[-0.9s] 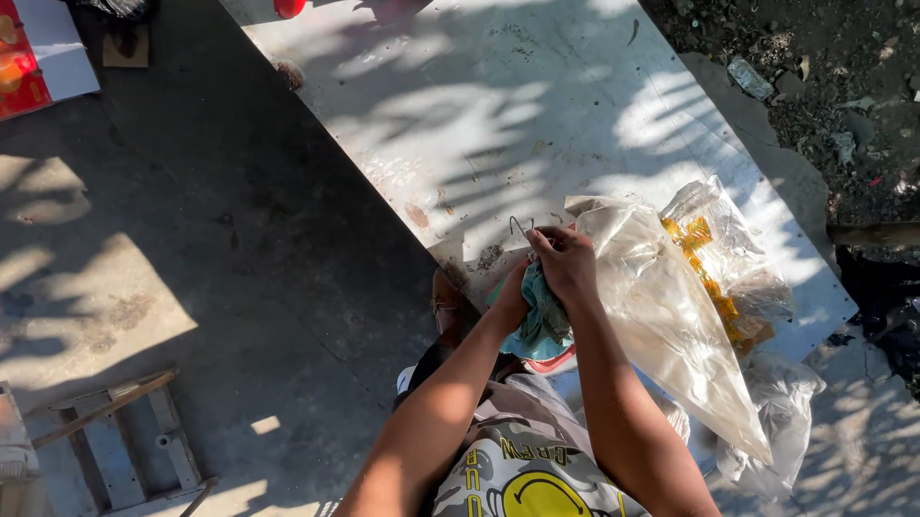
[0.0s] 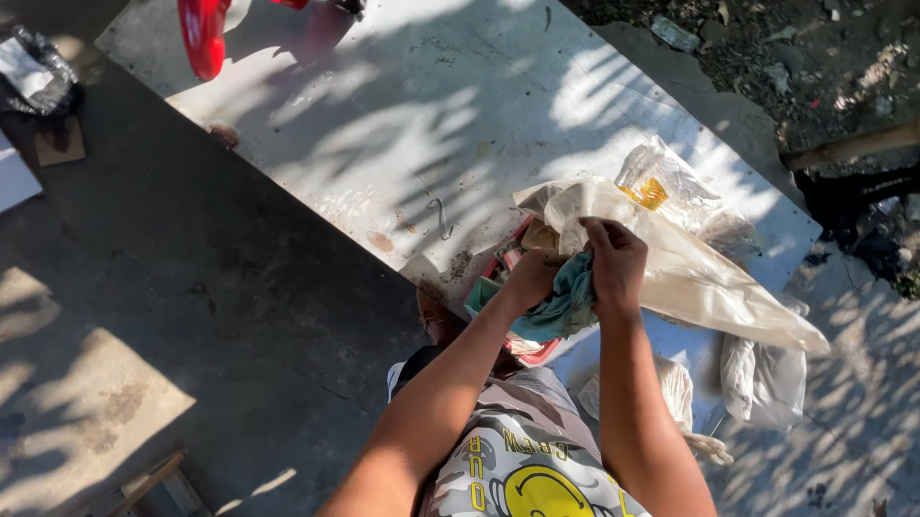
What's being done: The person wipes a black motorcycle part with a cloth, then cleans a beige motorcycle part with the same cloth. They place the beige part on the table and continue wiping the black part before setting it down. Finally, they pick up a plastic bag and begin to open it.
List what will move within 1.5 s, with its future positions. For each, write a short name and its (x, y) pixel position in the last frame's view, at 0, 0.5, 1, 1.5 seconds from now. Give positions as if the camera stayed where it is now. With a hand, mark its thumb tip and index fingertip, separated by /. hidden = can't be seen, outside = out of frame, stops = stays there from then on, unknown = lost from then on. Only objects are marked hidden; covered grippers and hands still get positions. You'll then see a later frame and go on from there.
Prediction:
teal cloth: (558, 299) (911, 383) (643, 307) outside
long translucent beige plastic bag: (661, 261) (678, 259) (763, 280) (694, 247)
left hand: (578, 252)/(573, 276) (645, 278)/(609, 297) (620, 284)/(610, 291) (632, 240)/(605, 266)
right hand: (589, 219)/(582, 223) outside (643, 367)/(698, 263) outside

